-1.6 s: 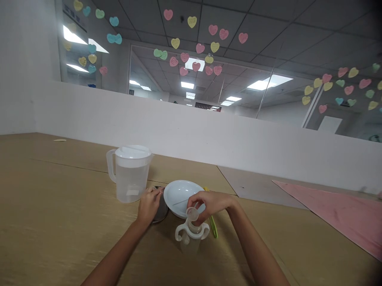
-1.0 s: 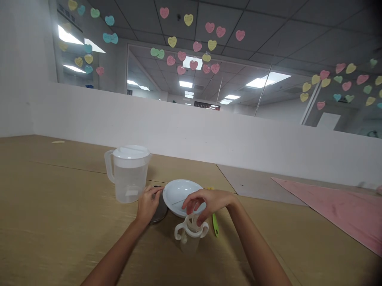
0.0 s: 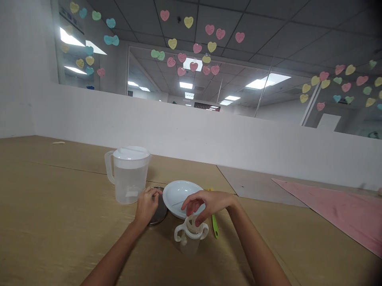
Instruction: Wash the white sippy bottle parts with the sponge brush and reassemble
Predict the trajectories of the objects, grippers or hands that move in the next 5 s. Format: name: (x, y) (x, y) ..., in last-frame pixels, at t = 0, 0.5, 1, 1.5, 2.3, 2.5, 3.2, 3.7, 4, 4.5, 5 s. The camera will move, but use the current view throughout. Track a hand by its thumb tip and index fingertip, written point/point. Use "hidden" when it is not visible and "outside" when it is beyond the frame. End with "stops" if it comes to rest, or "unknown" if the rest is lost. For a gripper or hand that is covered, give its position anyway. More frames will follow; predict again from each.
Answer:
left hand: (157, 193)/(162, 193) (157, 193)/(161, 194) (156, 192)/(161, 190) (157, 191)/(155, 197) (156, 190)/(158, 187) (156, 190)/(159, 186) (152, 191)/(159, 185) (150, 189)/(155, 185) (150, 190)/(157, 187) (152, 190)/(156, 187) (153, 197)/(156, 196)

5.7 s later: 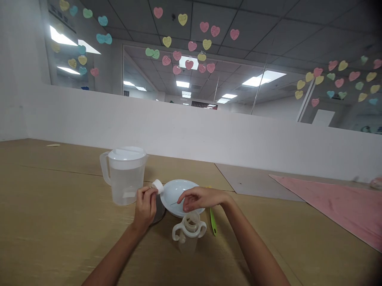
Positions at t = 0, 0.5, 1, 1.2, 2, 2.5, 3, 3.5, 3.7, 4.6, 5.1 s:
sippy bottle with white handles: (189, 236) (189, 236) (189, 236) (189, 236) (189, 236) (192, 233) (188, 229) stops
white screw collar with nipple: (157, 187) (177, 197) (178, 190) (179, 189) (189, 181) (189, 183) (191, 201) (188, 215) stops
left hand: (153, 194)/(157, 190) (171, 205)/(173, 199) (170, 197)/(172, 204) (172, 198)/(172, 206) (168, 203)/(172, 193) (192, 240)/(191, 212) (188, 232)/(187, 211) (187, 229)/(184, 214) stops
right hand: (184, 212)/(178, 206) (174, 214)/(168, 194) (172, 197)/(173, 189) (172, 193)/(175, 190) (183, 187)/(186, 179) (184, 188)/(187, 180) (191, 208)/(187, 200) (191, 221)/(184, 211) (191, 221)/(183, 214) (188, 211)/(189, 201) (190, 219)/(180, 200)

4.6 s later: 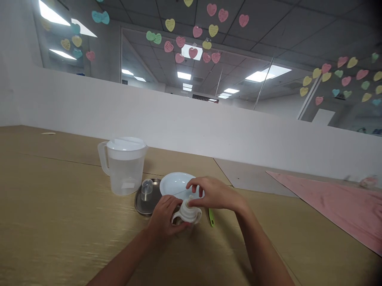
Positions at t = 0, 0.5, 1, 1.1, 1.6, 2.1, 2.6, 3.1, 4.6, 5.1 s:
clear dome cap: (147, 189) (147, 189) (147, 189) (147, 189) (147, 189) (149, 189) (151, 189) (165, 185) (192, 200) (191, 201)
left hand: (189, 223)/(184, 206) (188, 221)/(183, 207) (189, 221)/(183, 204) (190, 222)/(183, 205) (190, 221)/(183, 203) (151, 187)/(153, 180) (151, 192)/(152, 186) (164, 193)/(161, 183) (189, 221)/(185, 206) (190, 221)/(186, 206)
right hand: (188, 203)/(189, 194) (190, 211)/(180, 192) (183, 215)/(181, 194) (182, 216)/(181, 195) (181, 217)/(180, 197) (180, 220)/(181, 197) (175, 213)/(181, 196) (177, 200)/(177, 183) (193, 217)/(188, 198) (192, 218)/(187, 198)

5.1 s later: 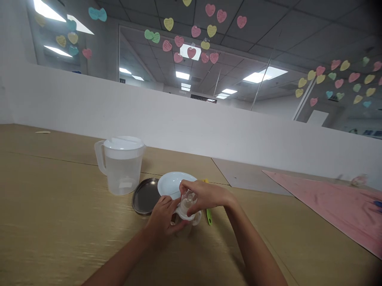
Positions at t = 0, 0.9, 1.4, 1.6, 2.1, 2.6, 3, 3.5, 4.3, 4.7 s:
left hand: (187, 220)/(184, 205) (186, 220)/(183, 201) (185, 219)/(183, 202) (185, 219)/(183, 204) (184, 217)/(182, 209) (187, 218)/(184, 205) (188, 218)/(186, 203) (188, 219)/(186, 205) (189, 220)/(185, 209) (192, 229)/(185, 207)
right hand: (190, 216)/(185, 197) (189, 217)/(180, 196) (188, 217)/(177, 193) (188, 218)/(176, 192) (189, 216)/(176, 194) (189, 217)/(176, 200) (191, 217)/(176, 200) (191, 217)/(182, 205) stops

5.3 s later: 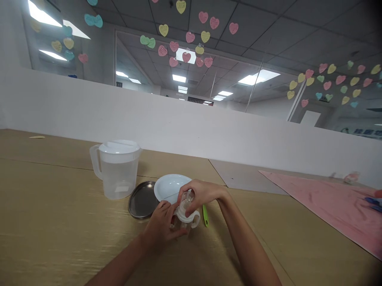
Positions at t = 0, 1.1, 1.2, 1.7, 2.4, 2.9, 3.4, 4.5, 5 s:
clear dome cap: (188, 198) (185, 202) (184, 202) (183, 201) (185, 198) (186, 198) (184, 203) (189, 194) (191, 179)
right hand: (187, 218)/(180, 204) (187, 221)/(180, 205) (187, 220)/(179, 205) (186, 220)/(179, 206) (188, 217)/(180, 205) (188, 216)/(180, 204) (186, 219)/(180, 205) (183, 210)/(178, 197) (185, 181)/(187, 179)

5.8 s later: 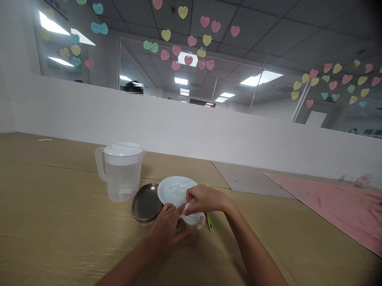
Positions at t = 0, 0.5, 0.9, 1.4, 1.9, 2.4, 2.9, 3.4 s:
right hand: (186, 215)/(190, 207) (191, 217)/(187, 206) (187, 221)/(188, 207) (186, 202)/(200, 201) (189, 201)/(201, 203) (194, 204)/(197, 206) (201, 201)/(187, 208) (201, 200)/(187, 206)

